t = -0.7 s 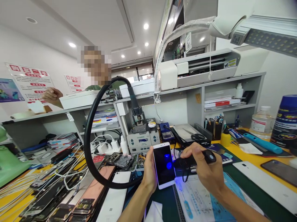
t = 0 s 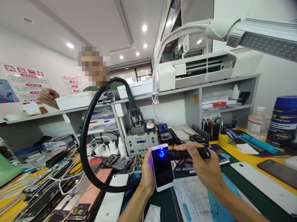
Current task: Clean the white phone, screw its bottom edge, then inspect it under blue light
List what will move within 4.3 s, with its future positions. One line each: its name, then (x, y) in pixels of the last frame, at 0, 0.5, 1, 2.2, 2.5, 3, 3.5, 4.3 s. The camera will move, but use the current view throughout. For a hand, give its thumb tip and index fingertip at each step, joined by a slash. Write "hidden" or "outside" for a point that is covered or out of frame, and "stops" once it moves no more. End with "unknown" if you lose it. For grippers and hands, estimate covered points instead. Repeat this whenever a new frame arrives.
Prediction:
black UV flashlight with wrist strap: (189, 154) (187, 152) (187, 154) (190, 157) (184, 156) (189, 161) (188, 168) (185, 171)
left hand: (152, 148)/(162, 144) (152, 148)/(162, 143) (151, 148)/(160, 144) (151, 147)/(160, 143) (150, 147)/(161, 143) (151, 147)/(166, 149) (151, 147)/(165, 146) (152, 147)/(165, 145)
right hand: (186, 144)/(180, 148) (185, 142)/(181, 149) (189, 146)/(181, 150) (187, 144)/(190, 159) (185, 144)/(188, 162) (184, 147)/(186, 164) (172, 155)/(181, 175) (189, 180)/(182, 175)

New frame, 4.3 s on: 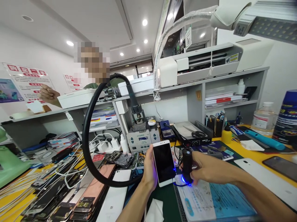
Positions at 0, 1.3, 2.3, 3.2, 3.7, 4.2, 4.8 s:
black UV flashlight with wrist strap: (187, 166) (191, 153) (191, 156) (191, 160) (191, 158) (192, 156) (194, 156)
right hand: (192, 175)/(185, 170) (174, 152)/(172, 152) (176, 153)/(172, 147) (176, 156)/(169, 149) unknown

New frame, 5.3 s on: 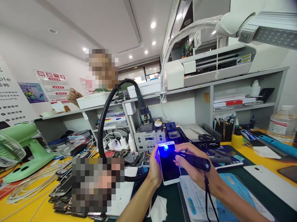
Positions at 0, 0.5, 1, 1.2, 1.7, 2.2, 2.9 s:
black UV flashlight with wrist strap: (192, 160) (191, 158) (189, 157) (189, 151) (191, 143) (194, 143) (195, 146)
right hand: (176, 156)/(174, 152) (176, 154)/(172, 149) (174, 153)/(172, 151) (176, 151)/(174, 146) (178, 148)/(178, 144) (179, 147)/(179, 146) (182, 150)/(181, 151)

